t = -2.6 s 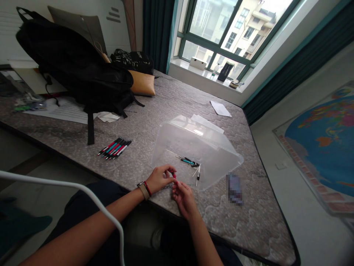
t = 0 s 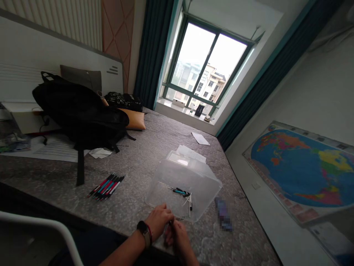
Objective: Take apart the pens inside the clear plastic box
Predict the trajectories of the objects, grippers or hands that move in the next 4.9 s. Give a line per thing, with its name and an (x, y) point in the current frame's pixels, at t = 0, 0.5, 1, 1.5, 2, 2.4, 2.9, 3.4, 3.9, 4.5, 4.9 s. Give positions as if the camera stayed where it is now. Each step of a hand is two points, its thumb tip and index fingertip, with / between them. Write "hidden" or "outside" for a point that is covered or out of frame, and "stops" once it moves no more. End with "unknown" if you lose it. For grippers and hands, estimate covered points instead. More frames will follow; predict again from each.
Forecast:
red pen: (171, 224) (168, 221) (166, 218) (162, 223) (161, 222) (163, 222) (164, 221) (161, 222) (161, 220) (158, 205) (157, 203)
left hand: (173, 222)/(172, 224) (165, 219)/(167, 224) (167, 217)/(163, 223) (166, 219)/(160, 228) (166, 222)/(159, 226) (166, 221)/(159, 228) (167, 218)/(161, 228) (168, 227)/(165, 223) (167, 213)/(161, 224) (162, 199)/(163, 210) (159, 200)/(161, 207)
right hand: (173, 217)/(167, 227) (169, 220)/(164, 226) (171, 218)/(168, 224) (171, 218)/(164, 232) (170, 219)/(164, 237) (169, 227)/(169, 227) (171, 219)/(166, 231) (173, 219)/(168, 230) (175, 217)/(169, 228) (176, 219)/(173, 227) (175, 218)/(172, 227)

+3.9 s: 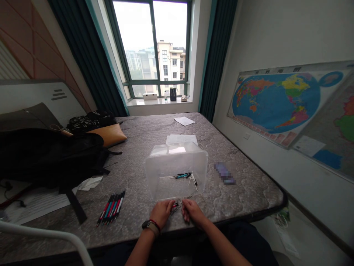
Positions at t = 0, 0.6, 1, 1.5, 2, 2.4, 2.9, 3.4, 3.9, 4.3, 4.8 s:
red pen: (174, 208) (166, 198) (164, 197) (173, 199) (183, 207) (182, 205) (192, 179) (191, 182) stops
left hand: (173, 201)/(173, 211) (164, 192)/(169, 200) (163, 194)/(166, 199) (171, 195)/(174, 204) (182, 207)/(183, 214) (172, 197)/(176, 203) (158, 189)/(169, 195) (154, 191)/(163, 193) (170, 194)/(174, 200) (173, 195)/(176, 198) (173, 203)/(175, 208)
right hand: (182, 199)/(181, 210) (183, 201)/(184, 208) (181, 200)/(183, 208) (185, 199)/(184, 205) (182, 204)/(181, 207) (186, 203)/(185, 202) (188, 189)/(192, 181) (170, 209)/(170, 207) (171, 216)/(167, 209) (185, 190)/(185, 189) (183, 202)/(185, 207)

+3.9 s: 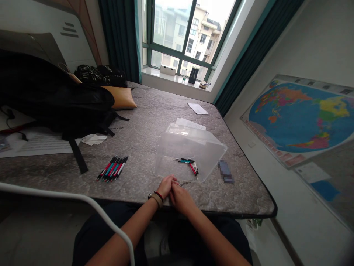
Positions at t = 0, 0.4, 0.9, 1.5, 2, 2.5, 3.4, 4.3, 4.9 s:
silver pen with black end: hidden hidden hidden (123, 164) (116, 160) (144, 166) (185, 176) stops
black pen grip: hidden hidden hidden hidden (115, 153) (145, 162) (187, 176) stops
left hand: (174, 174)/(176, 180) (177, 176)/(178, 180) (178, 184)/(177, 188) (127, 165)/(124, 166) (120, 160)/(118, 161) unknown
right hand: (171, 193)/(167, 186) (190, 175)/(190, 174) (183, 185)/(183, 189) (185, 185)/(184, 188) (185, 185)/(184, 188) (185, 182)/(185, 189) (190, 172)/(187, 182) stops

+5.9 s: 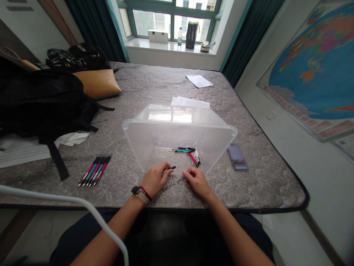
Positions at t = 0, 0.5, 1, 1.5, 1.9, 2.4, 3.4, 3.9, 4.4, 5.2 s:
silver pen with black end: (169, 170) (168, 167) (172, 168) (177, 176) (177, 177) (177, 178) (175, 177) (175, 178) (176, 175) (171, 185)
black pen grip: (173, 168) (171, 162) (175, 163) (182, 174) (182, 175) (180, 177) (178, 177) (179, 178) (183, 172) (182, 173)
left hand: (172, 170)/(170, 171) (169, 162)/(172, 168) (173, 165)/(176, 167) (180, 178)/(178, 176) (181, 177)/(181, 180) (178, 174)/(177, 182) (174, 174)/(173, 178) (175, 174)/(174, 178) (177, 175)/(177, 180) (175, 168)/(175, 173)
right hand: (183, 171)/(187, 178) (183, 176)/(183, 183) (182, 172)/(182, 183) (184, 170)/(185, 181) (184, 171)/(185, 182) (182, 173)/(184, 183) (180, 177)/(180, 178) (180, 176)/(178, 177) (185, 173)/(186, 168) (186, 173)/(182, 167)

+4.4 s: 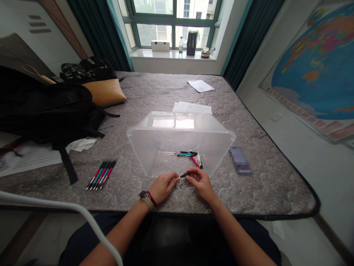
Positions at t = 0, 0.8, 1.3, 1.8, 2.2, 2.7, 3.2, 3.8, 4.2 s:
silver pen with black end: (178, 179) (173, 189) (171, 189) (170, 188) (171, 191) (176, 187) (178, 187) (191, 183) (185, 180)
black pen grip: (183, 176) (183, 177) (184, 186) (195, 175) (181, 154) stops
thin white pen refill: hidden (175, 170) (173, 169) (174, 169) (178, 168) (178, 173) (177, 173) (178, 172) (183, 181)
left hand: (179, 178)/(179, 184) (177, 172)/(177, 176) (175, 171)/(176, 176) (175, 171)/(177, 175) (178, 173)/(179, 177) (178, 175)/(179, 181) (179, 175)/(179, 180) (179, 175)/(180, 180) (185, 182)/(184, 188)
right hand: (187, 177)/(188, 171) (187, 177)/(184, 171) (184, 179)/(186, 179) (193, 174)/(193, 174) (187, 179)/(185, 179) (177, 187)/(180, 187) (179, 189)/(177, 188) (191, 171)/(189, 179) (185, 174)/(185, 175)

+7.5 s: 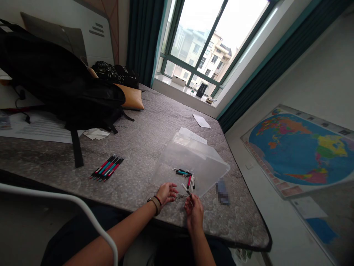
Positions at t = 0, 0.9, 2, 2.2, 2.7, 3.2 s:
silver pen with black end: (187, 191) (182, 196) (184, 194) (189, 193) (180, 185) (182, 185)
left hand: (173, 183)/(176, 186) (194, 181)/(196, 181) (183, 180)/(181, 183) (186, 187)/(184, 188) (185, 183)/(185, 185) (188, 184)/(186, 185)
right hand: (193, 195)/(192, 195) (190, 200)/(188, 201) (191, 199)/(190, 199) (194, 198)/(192, 198) (186, 192)/(179, 194) (186, 190)/(181, 195)

